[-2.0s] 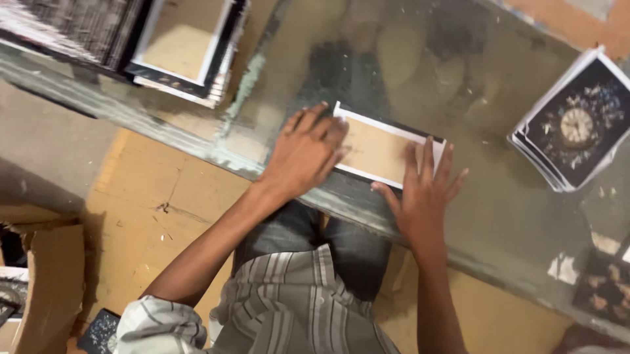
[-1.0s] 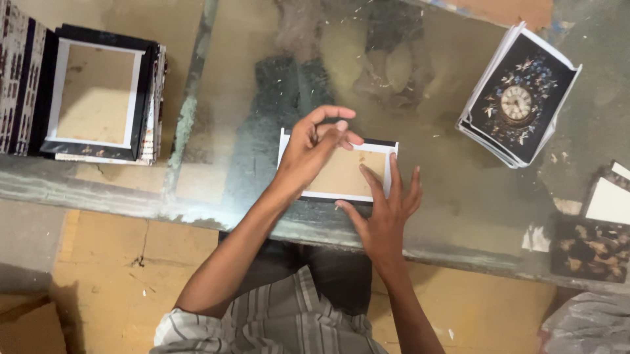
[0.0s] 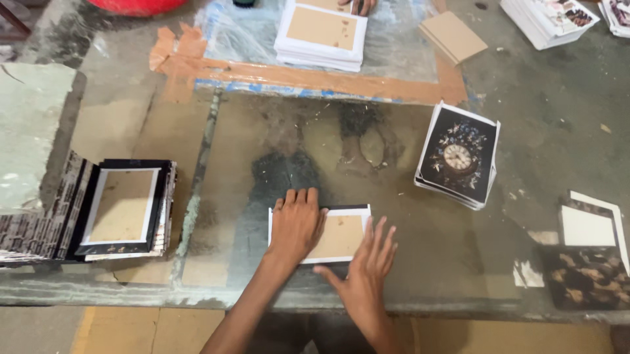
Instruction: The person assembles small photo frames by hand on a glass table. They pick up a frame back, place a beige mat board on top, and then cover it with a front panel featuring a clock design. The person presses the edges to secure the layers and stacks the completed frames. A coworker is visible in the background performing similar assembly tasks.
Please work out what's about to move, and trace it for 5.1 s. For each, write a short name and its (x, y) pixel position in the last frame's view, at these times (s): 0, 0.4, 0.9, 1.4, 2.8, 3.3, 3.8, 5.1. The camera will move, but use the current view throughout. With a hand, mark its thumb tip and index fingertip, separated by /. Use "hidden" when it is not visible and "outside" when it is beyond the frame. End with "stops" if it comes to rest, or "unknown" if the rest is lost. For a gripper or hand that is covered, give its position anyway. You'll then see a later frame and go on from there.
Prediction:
clock-print cover board: (323, 236) (319, 247) (332, 258) (322, 258) (323, 264) (318, 267) (323, 280) (304, 290)
left hand: (324, 214)/(317, 201) (321, 214)/(310, 222) (309, 242)/(320, 244) (290, 224)/(307, 234) (286, 227)/(303, 241) (297, 228)/(306, 234) (297, 235)/(305, 235) (293, 262)/(304, 238)
right hand: (318, 268)/(379, 221) (325, 268)/(382, 224) (370, 212)/(366, 205) (370, 215)/(369, 208) (368, 217)/(367, 220) (362, 226)/(360, 225) (355, 238)/(351, 233) (320, 278)/(318, 239)

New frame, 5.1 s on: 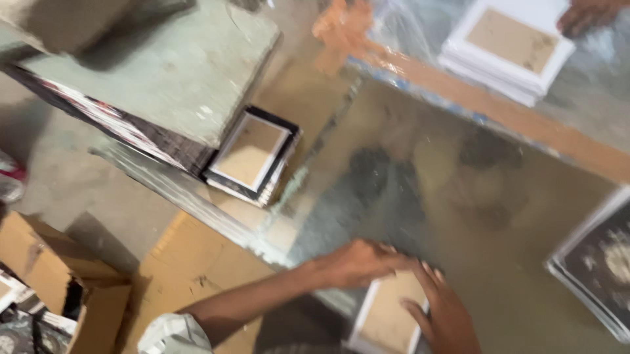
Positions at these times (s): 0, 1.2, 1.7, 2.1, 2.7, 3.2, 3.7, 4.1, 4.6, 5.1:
clock-print cover board: (392, 310) (396, 300) (415, 331) (401, 336) (410, 295) (486, 258) (448, 293) (444, 295) (412, 296) (405, 303)
left hand: (388, 275)/(412, 258) (481, 255)/(505, 244) (402, 200)/(469, 191) (374, 206)/(438, 193) (430, 240)/(426, 230) (438, 262)/(437, 243) (427, 243)/(437, 259) (435, 249)/(441, 251) (410, 256)/(429, 239) (403, 286)/(430, 267)
right hand: (403, 303)/(418, 263) (406, 290)/(490, 281) (411, 334)/(490, 292) (404, 322)/(406, 289) (384, 312)/(476, 290) (472, 320)/(555, 335) (520, 298)/(493, 290) (499, 288)/(486, 284) (447, 276)/(452, 268) (417, 303)/(431, 267)

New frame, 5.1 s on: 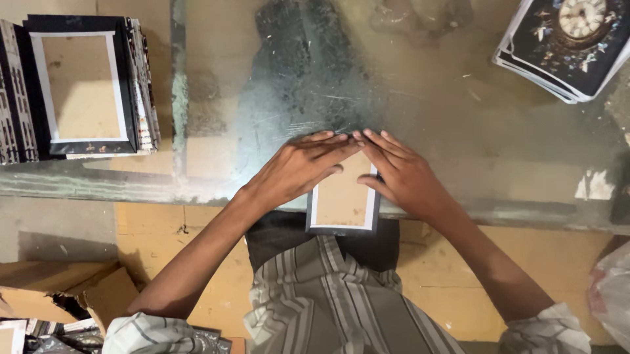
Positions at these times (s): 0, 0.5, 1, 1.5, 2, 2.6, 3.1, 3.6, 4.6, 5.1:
clock-print cover board: (345, 189) (336, 178) (330, 185) (319, 223) (42, 112) (97, 120) stops
clock-print cover board: (576, 28) (576, 28) (576, 28) (576, 28) (576, 28) (580, 9) (593, 6) outside (420, 56) (340, 58)
clock-print cover board: hidden hidden hidden hidden hidden hidden hidden (492, 54) (342, 171) (338, 176)
left hand: (338, 173)/(356, 142) (379, 90)/(377, 59) (412, 107)/(430, 86) (362, 161)/(349, 143) (165, 154)/(112, 106) (292, 184)/(287, 159) (283, 177)/(280, 156) (289, 170)/(289, 148) (314, 114)/(312, 82) (265, 124)/(259, 106)
right hand: (357, 182)/(358, 141) (356, 170)/(363, 143) (353, 164)/(428, 120) (339, 218)/(393, 156) (462, 136)/(522, 102) (512, 59)/(521, 48) (531, 58)/(538, 52) outside (359, 171)/(398, 91) (387, 186)/(390, 139)

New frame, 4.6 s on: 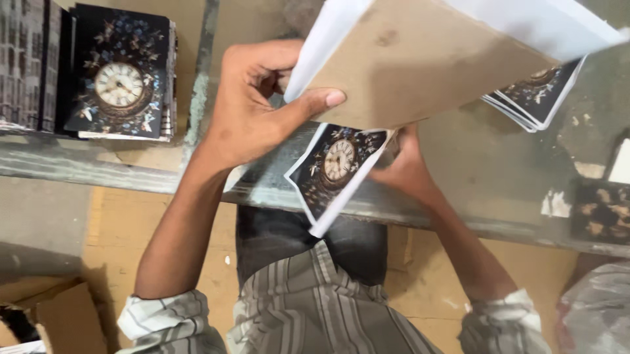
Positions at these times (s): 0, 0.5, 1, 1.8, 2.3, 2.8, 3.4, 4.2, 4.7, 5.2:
clock-print cover board: (433, 54) (365, 50) (234, 14) (528, 76) stops
clock-print cover board: (340, 169) (337, 171) (377, 170) (325, 204) (347, 153) (344, 157) (341, 163) (343, 182) (346, 163) (335, 161)
left hand: (339, 96)/(340, 68) (292, 103)/(288, 86) (245, 74)/(234, 77) (318, 194)/(344, 173) (323, 137)/(340, 108) (316, 150)/(329, 132) (342, 118)/(318, 108) (312, 175)/(353, 146) (320, 157)/(338, 134) (276, 159)/(279, 138)
right hand: (356, 169)/(396, 99) (383, 182)/(388, 140) (430, 190)/(433, 151) (367, 202)/(364, 184) (388, 139)/(377, 116) (350, 167)/(369, 120) (339, 174)/(390, 102) (388, 177)/(385, 156) (367, 164)/(369, 135) (377, 180)/(407, 129)

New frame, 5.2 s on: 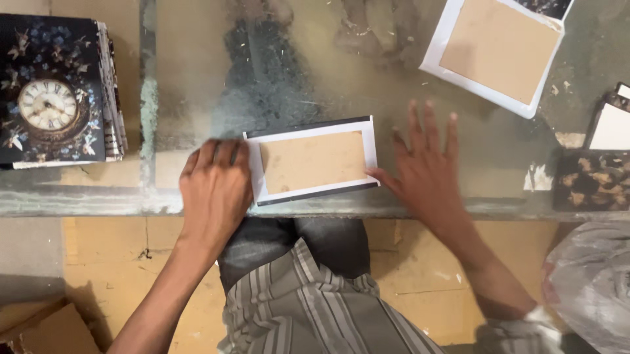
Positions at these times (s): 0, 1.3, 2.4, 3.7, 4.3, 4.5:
clock-print cover board: (312, 160) (329, 168) (328, 183) (328, 188) (320, 186) (323, 170)
left hand: (249, 164)/(249, 141) (296, 112)/(314, 121) (309, 148)/(311, 107) (345, 96)/(363, 67) (368, 91)/(399, 59) (341, 88)/(331, 69)
right hand: (359, 176)/(385, 120) (371, 116)/(358, 117) (350, 139)/(349, 129) (329, 175)/(351, 132) (316, 179)/(389, 122) (312, 205)/(375, 132)

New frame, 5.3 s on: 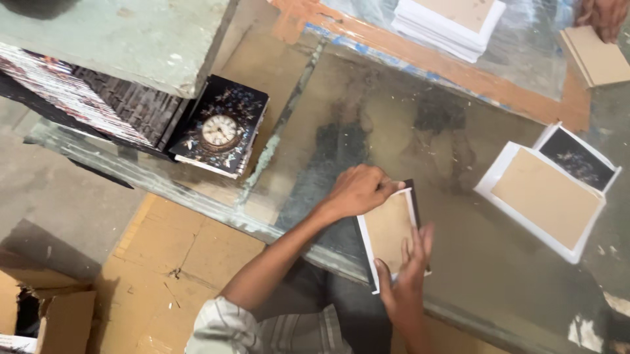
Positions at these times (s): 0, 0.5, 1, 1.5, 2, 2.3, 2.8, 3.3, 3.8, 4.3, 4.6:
clock-print cover board: (391, 236) (378, 194) (395, 203) (395, 203) (395, 203) (395, 203) (396, 217) (399, 232) (397, 234) (393, 237) (374, 248)
left hand: (401, 186)/(381, 195) (356, 223)/(338, 211) (456, 280)/(461, 263) (448, 270)/(445, 258) (416, 245)/(426, 234) (382, 214)/(380, 187) (377, 204)/(366, 182) (369, 194)/(377, 206) (368, 194)/(375, 205) (376, 209)/(376, 204) (356, 211)/(365, 208)
right hand: (378, 262)/(415, 232) (525, 265)/(483, 217) (504, 271)/(464, 225) (508, 281)/(472, 233) (522, 292)/(486, 242) (458, 254)/(471, 230) (401, 225)/(403, 210) (449, 225)/(427, 231) (439, 217)/(425, 217) (426, 222)/(421, 213) (409, 232)/(410, 215)

